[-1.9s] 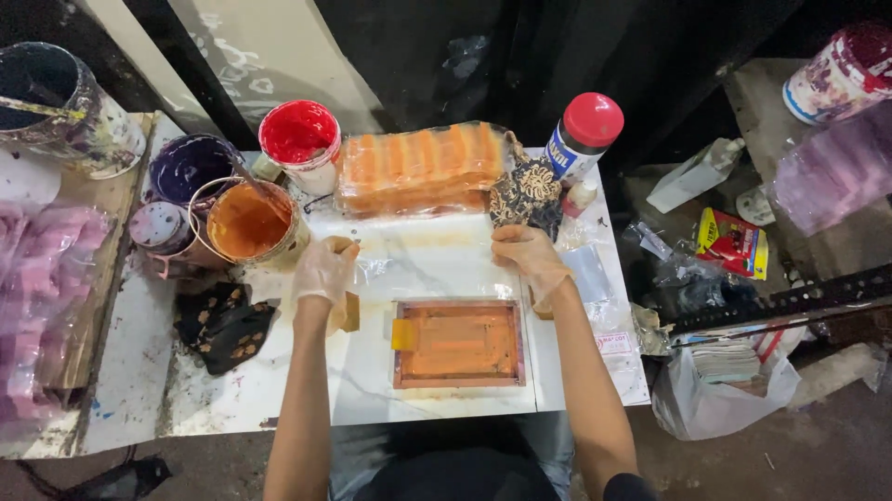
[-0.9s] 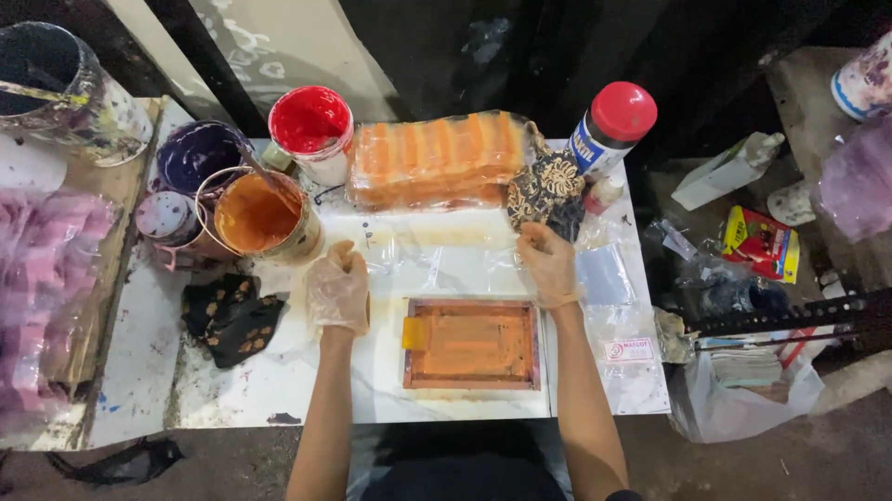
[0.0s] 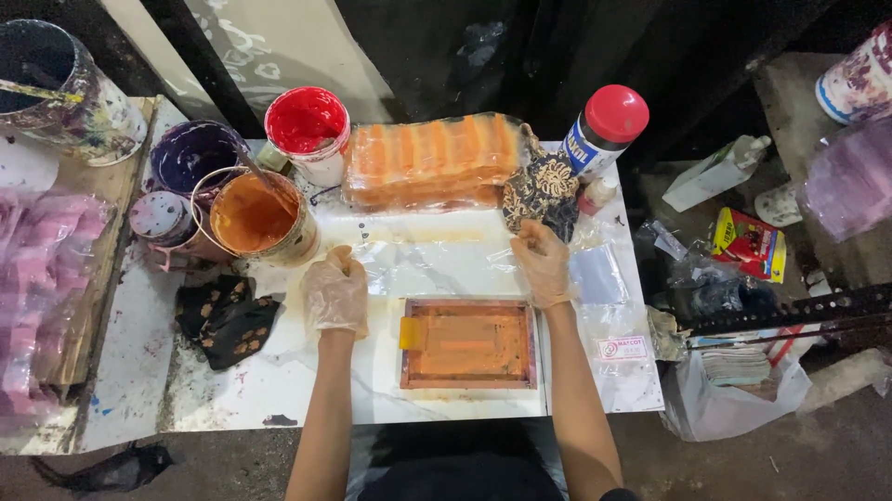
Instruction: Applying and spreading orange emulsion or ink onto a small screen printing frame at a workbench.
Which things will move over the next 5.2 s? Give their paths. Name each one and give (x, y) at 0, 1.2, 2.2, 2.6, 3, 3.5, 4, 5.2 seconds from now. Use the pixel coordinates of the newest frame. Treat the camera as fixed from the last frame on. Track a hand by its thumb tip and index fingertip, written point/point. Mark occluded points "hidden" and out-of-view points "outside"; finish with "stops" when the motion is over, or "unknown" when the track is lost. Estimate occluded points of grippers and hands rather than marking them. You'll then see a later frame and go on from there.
small orange-inked screen printing frame: (468, 344) (468, 344) (465, 344) (457, 313) (440, 261) (435, 242) (434, 194) (371, 269)
yellow squeegee: (413, 333) (413, 333) (413, 333) (423, 260) (437, 198) (438, 181) (466, 131) (391, 220)
left hand: (351, 261)/(349, 252) (358, 246)/(341, 240) (355, 240)/(369, 244) (356, 276)/(356, 259) (401, 237)/(395, 237) (398, 220)/(379, 190) (394, 160)/(381, 149) (336, 246)/(332, 233)
right hand: (508, 241)/(519, 222) (518, 243)/(518, 222) (458, 303)/(461, 304) (474, 277)/(481, 287) (476, 239)/(481, 245) (452, 181)/(448, 171) (472, 140)/(475, 137) (394, 223)/(394, 219)

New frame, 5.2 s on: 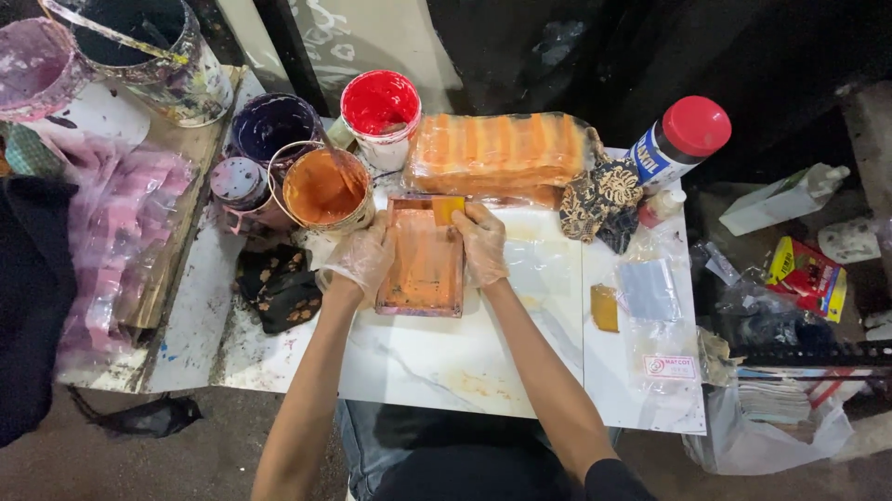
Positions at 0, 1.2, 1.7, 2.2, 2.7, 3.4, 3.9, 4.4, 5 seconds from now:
yellow squeegee: (447, 210) (416, 238) (409, 225) (424, 299) (428, 239) (409, 231) (428, 246) (413, 274) (420, 280)
left hand: (394, 229)/(390, 216) (388, 227)/(389, 216) (387, 230)/(391, 223) (388, 231)/(390, 227) (386, 234)/(389, 226) (389, 230)/(388, 235) (387, 232)/(388, 233) (389, 229)/(390, 236) (389, 229)/(390, 229)
right hand: (451, 214)/(451, 210) (419, 244)/(418, 243) (410, 226)/(413, 229) (430, 299)/(434, 309) (435, 234)/(431, 235) (409, 225)/(413, 229) (435, 249)/(435, 245) (422, 279)/(423, 288) (432, 282)/(435, 293)

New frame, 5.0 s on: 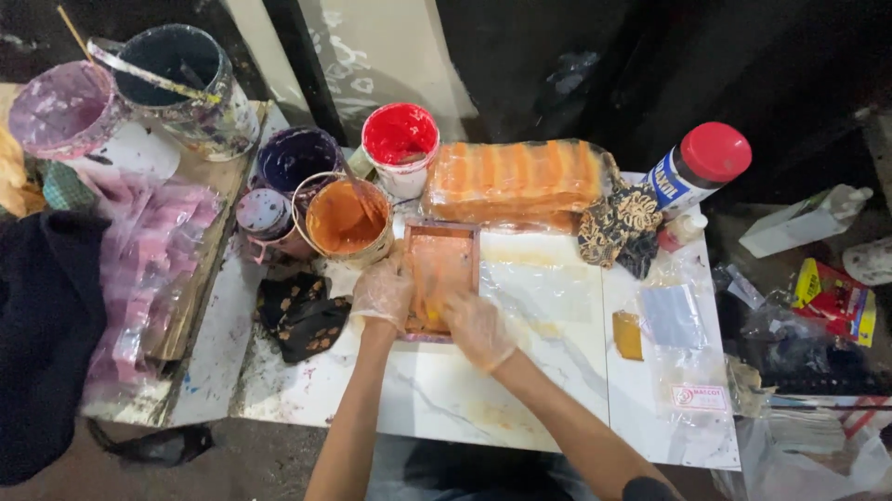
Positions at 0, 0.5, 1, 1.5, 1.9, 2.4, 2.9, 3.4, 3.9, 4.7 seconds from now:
yellow squeegee: (435, 312) (443, 268) (424, 265) (437, 316) (438, 266) (435, 244) (431, 291) (438, 245) (439, 233) (439, 226)
right hand: (446, 313)/(450, 325) (448, 261)/(447, 260) (428, 267)/(432, 269) (460, 315)/(472, 305) (435, 270)/(437, 274) (441, 246)/(448, 255) (445, 289)/(441, 300) (454, 250)/(448, 246) (478, 229)/(473, 217) (507, 227)/(491, 231)

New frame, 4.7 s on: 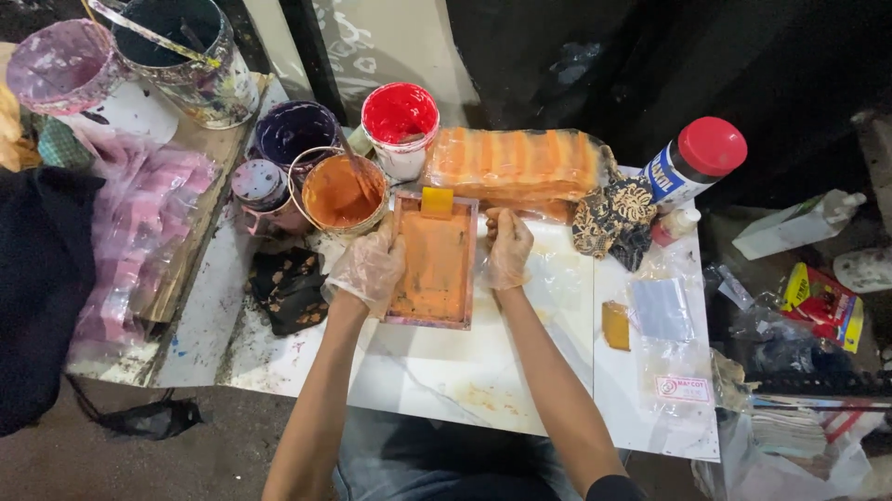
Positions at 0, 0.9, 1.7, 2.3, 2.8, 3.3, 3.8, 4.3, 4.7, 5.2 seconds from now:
small orange-inked screen printing frame: (431, 262) (495, 186) (467, 262) stops
yellow squeegee: (436, 202) (502, 106) (471, 208) (470, 210) (469, 212) (469, 212) (464, 213) (460, 271) (458, 244) (459, 287)
left hand: (393, 247)/(390, 232) (448, 164)/(438, 134) (408, 233)/(406, 223) (419, 248)/(406, 235) (416, 247)/(405, 236) (411, 241)/(408, 232) (429, 250)/(427, 243) stops
right hand: (504, 207)/(489, 211) (540, 197)/(554, 179) (502, 268)/(505, 264) (499, 267)/(502, 272) (498, 265)/(502, 272) (515, 251)/(515, 250) (486, 212)/(475, 205) (473, 285)/(467, 281) (458, 249)/(468, 245) (474, 293)/(466, 300)

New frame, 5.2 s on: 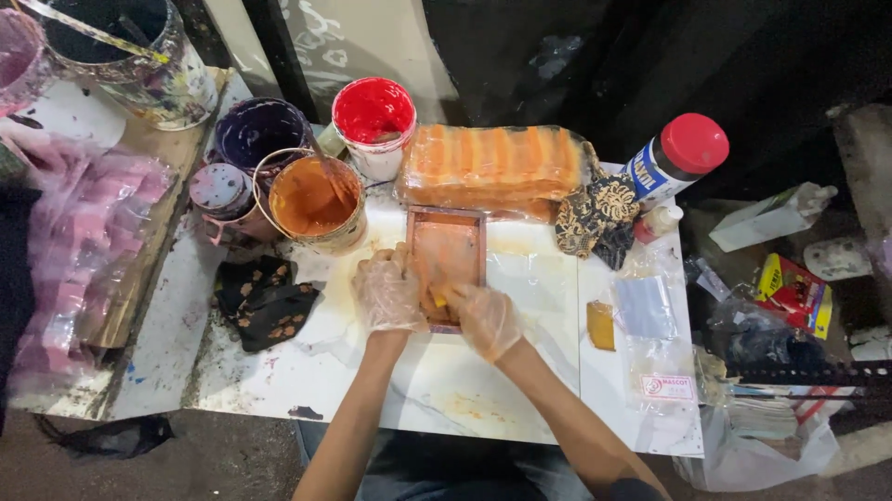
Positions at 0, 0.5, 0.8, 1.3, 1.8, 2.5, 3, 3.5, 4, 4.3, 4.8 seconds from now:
yellow squeegee: (439, 296) (456, 237) (437, 282) (431, 236) (439, 294) (435, 286) (436, 283) (455, 235) (437, 281) (429, 241) (444, 287)
right hand: (454, 302)/(446, 310) (455, 244)/(458, 247) (448, 291)/(441, 297) (437, 237)/(439, 243) (463, 292)/(480, 276) (451, 288)/(452, 297) (452, 291)/(446, 290) (454, 241)/(462, 242) (445, 278)/(452, 288) (435, 242)/(435, 246) (442, 294)/(455, 299)

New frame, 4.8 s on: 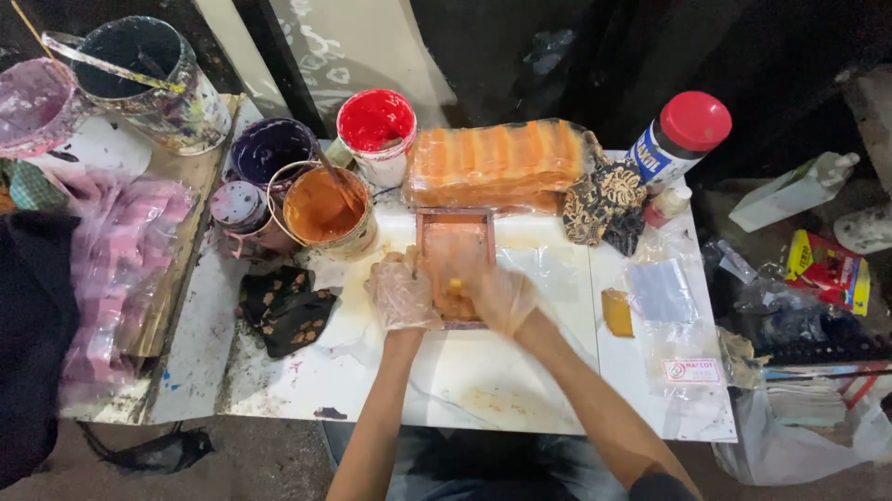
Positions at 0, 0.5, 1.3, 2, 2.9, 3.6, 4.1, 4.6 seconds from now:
small orange-inked screen printing frame: (456, 267) (457, 266) (457, 266) (456, 268) (455, 269) (455, 269) (467, 260) (537, 243)
yellow squeegee: (456, 285) (444, 289) (455, 300) (450, 279) (459, 220) (461, 220) (472, 211) (545, 194)
left hand: (416, 257)/(417, 254) (419, 257)/(416, 253) (419, 256)/(417, 259) (415, 254)/(416, 260) (410, 255)/(415, 252) (410, 257)/(397, 242) (407, 257)/(399, 243) (408, 256)/(398, 255)
right hand: (454, 292)/(467, 297) (448, 293)/(449, 294) (466, 300)/(465, 305) (455, 281)/(459, 288) (474, 218)/(479, 193) (478, 263)/(491, 253) (487, 258)/(489, 259) (566, 241)/(566, 236)

